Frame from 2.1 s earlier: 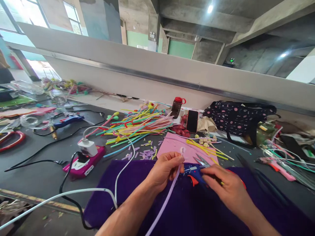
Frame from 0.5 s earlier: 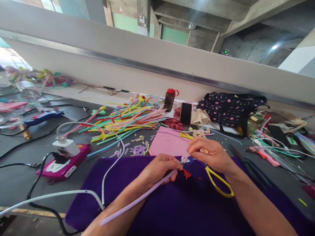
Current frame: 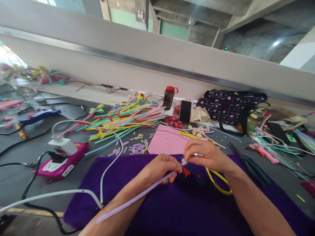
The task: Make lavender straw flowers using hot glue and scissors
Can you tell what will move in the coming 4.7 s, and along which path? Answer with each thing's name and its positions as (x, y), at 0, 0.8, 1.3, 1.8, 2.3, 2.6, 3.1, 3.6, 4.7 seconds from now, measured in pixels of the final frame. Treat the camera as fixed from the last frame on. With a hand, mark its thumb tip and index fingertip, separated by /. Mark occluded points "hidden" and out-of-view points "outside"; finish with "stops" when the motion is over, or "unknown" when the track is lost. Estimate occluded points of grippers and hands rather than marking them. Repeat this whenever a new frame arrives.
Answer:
lavender stem with flower head: (144, 194) (144, 194) (143, 193) (153, 192) (165, 186) stops
left hand: (180, 168)/(181, 173) (181, 167)/(181, 173) (180, 167)/(181, 172) (178, 154)/(175, 159) (177, 154)/(174, 158) (177, 154)/(174, 158) (177, 154)/(174, 159) (174, 151)/(172, 158) (177, 152)/(173, 159)
right hand: (188, 161)/(186, 164) (189, 158)/(187, 163) (188, 158)/(185, 162) (188, 146)/(187, 145) (183, 152)/(184, 151) (183, 150)/(183, 151) (181, 150)/(182, 153) (178, 151)/(178, 156) (180, 152)/(178, 155)

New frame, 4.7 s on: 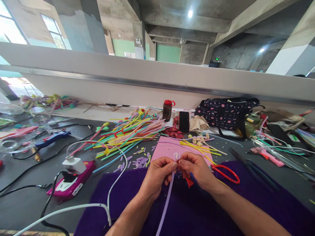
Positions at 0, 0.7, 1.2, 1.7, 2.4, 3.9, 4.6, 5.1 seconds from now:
lavender stem with flower head: (169, 195) (169, 198) (166, 198) (170, 196) (170, 190) (175, 192) stops
scissors with red and yellow handles: (218, 171) (213, 171) (223, 169) (233, 163) (180, 172) (185, 174) stops
left hand: (177, 162)/(174, 169) (179, 163)/(175, 169) (177, 163)/(174, 169) (174, 161)/(172, 166) (165, 158)/(165, 163) (173, 162)/(171, 166) stops
right hand: (180, 161)/(179, 164) (224, 174)/(220, 172) (232, 166)/(227, 159) (233, 171)/(229, 151) (182, 186)/(181, 158) (181, 185)/(184, 160) stops

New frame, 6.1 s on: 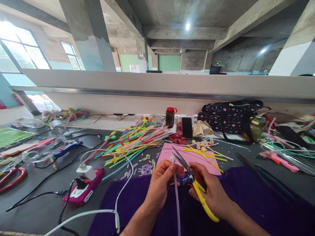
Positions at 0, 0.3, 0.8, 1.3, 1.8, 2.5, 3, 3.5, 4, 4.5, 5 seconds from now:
lavender stem with flower head: (177, 197) (176, 197) (176, 196) (175, 196) (173, 196) (167, 195) (165, 199) (178, 202) (182, 209) (176, 209) (175, 217)
scissors with red and yellow handles: (193, 180) (194, 179) (193, 179) (193, 179) (194, 178) (216, 172) (230, 186) (233, 195) stops
left hand: (176, 166)/(174, 171) (177, 167)/(177, 172) (177, 168)/(177, 172) (177, 169)/(175, 172) (177, 168)/(173, 170) (173, 166)/(176, 175) (175, 170)/(173, 175) (178, 174)/(175, 177) (177, 170)/(176, 175) (174, 168)/(171, 171) (186, 181)/(182, 183)
right hand: (192, 189)/(191, 167) (193, 188)/(192, 166) (192, 187)/(193, 165) (193, 187)/(192, 166) (192, 186)/(192, 167) (214, 177)/(215, 162) (238, 196)/(233, 179) (191, 193)/(189, 192) (175, 181)/(179, 188) (200, 158)/(199, 160) (196, 172)/(196, 176)

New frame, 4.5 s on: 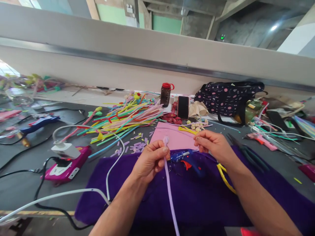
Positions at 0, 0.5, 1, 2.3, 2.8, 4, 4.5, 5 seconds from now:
lavender stem with flower head: (169, 187) (167, 192) (162, 194) (162, 181) (175, 183) (171, 184) (165, 190) (163, 185)
left hand: (168, 148)/(164, 151) (181, 161)/(176, 163) (176, 169)/(172, 168) (166, 150)/(164, 155) (172, 149)/(170, 153) (174, 149)/(173, 154) (176, 151)/(173, 157) (168, 146)/(166, 153)
right hand: (197, 138)/(195, 140) (190, 151)/(189, 155) (159, 147)/(161, 152) (158, 137)/(159, 137) (179, 152)/(180, 151) (178, 151)/(177, 153) (182, 150)/(179, 155) (194, 158)/(195, 162)

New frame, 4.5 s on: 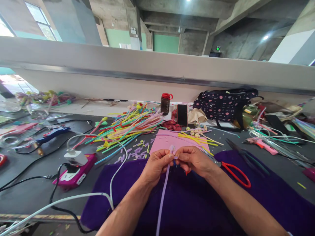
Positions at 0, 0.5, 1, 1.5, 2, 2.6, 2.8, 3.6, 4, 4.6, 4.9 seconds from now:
lavender stem with flower head: (164, 191) (162, 187) (165, 186) (165, 189) (161, 189) (150, 185) (154, 184) (163, 181) stops
blue hot glue gun with red trigger: (186, 170) (186, 170) (186, 170) (186, 170) (184, 163) (192, 141) (198, 145) (200, 157) (198, 158) (194, 160) (192, 159)
left hand: (174, 155)/(172, 161) (166, 151)/(165, 157) (172, 155)/(170, 162) (173, 155)/(171, 162) (165, 150)/(164, 155) (146, 143)/(146, 150) (154, 146)/(154, 152) (162, 150)/(162, 156) stops
right hand: (178, 154)/(177, 159) (192, 163)/(193, 167) (174, 159)/(176, 161) (184, 154)/(181, 159) (187, 171)/(196, 172) (194, 152)/(195, 147) (199, 156)/(195, 150) (195, 173)/(192, 164) (193, 175)/(192, 163) (192, 175)/(190, 166) (192, 175)/(190, 166)

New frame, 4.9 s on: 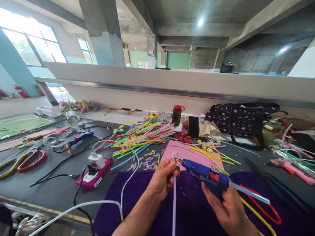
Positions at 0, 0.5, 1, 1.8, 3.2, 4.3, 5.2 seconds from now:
lavender stem with flower head: (175, 193) (174, 193) (174, 192) (175, 193) (172, 202) (176, 199) (173, 204)
blue hot glue gun with red trigger: (207, 175) (210, 175) (208, 175) (209, 174) (205, 183) (191, 180) (191, 180)
left hand: (176, 163)/(176, 168) (176, 162)/(176, 166) (176, 162)/(176, 167) (176, 163)/(177, 168) (174, 163)/(172, 170) (182, 167)/(181, 173) (187, 172)/(190, 179)
right hand: (207, 193)/(204, 182) (207, 193)/(206, 181) (207, 193)/(205, 180) (207, 193)/(207, 177) (209, 191)/(205, 192) (190, 172)/(185, 172) (196, 167)/(193, 169)

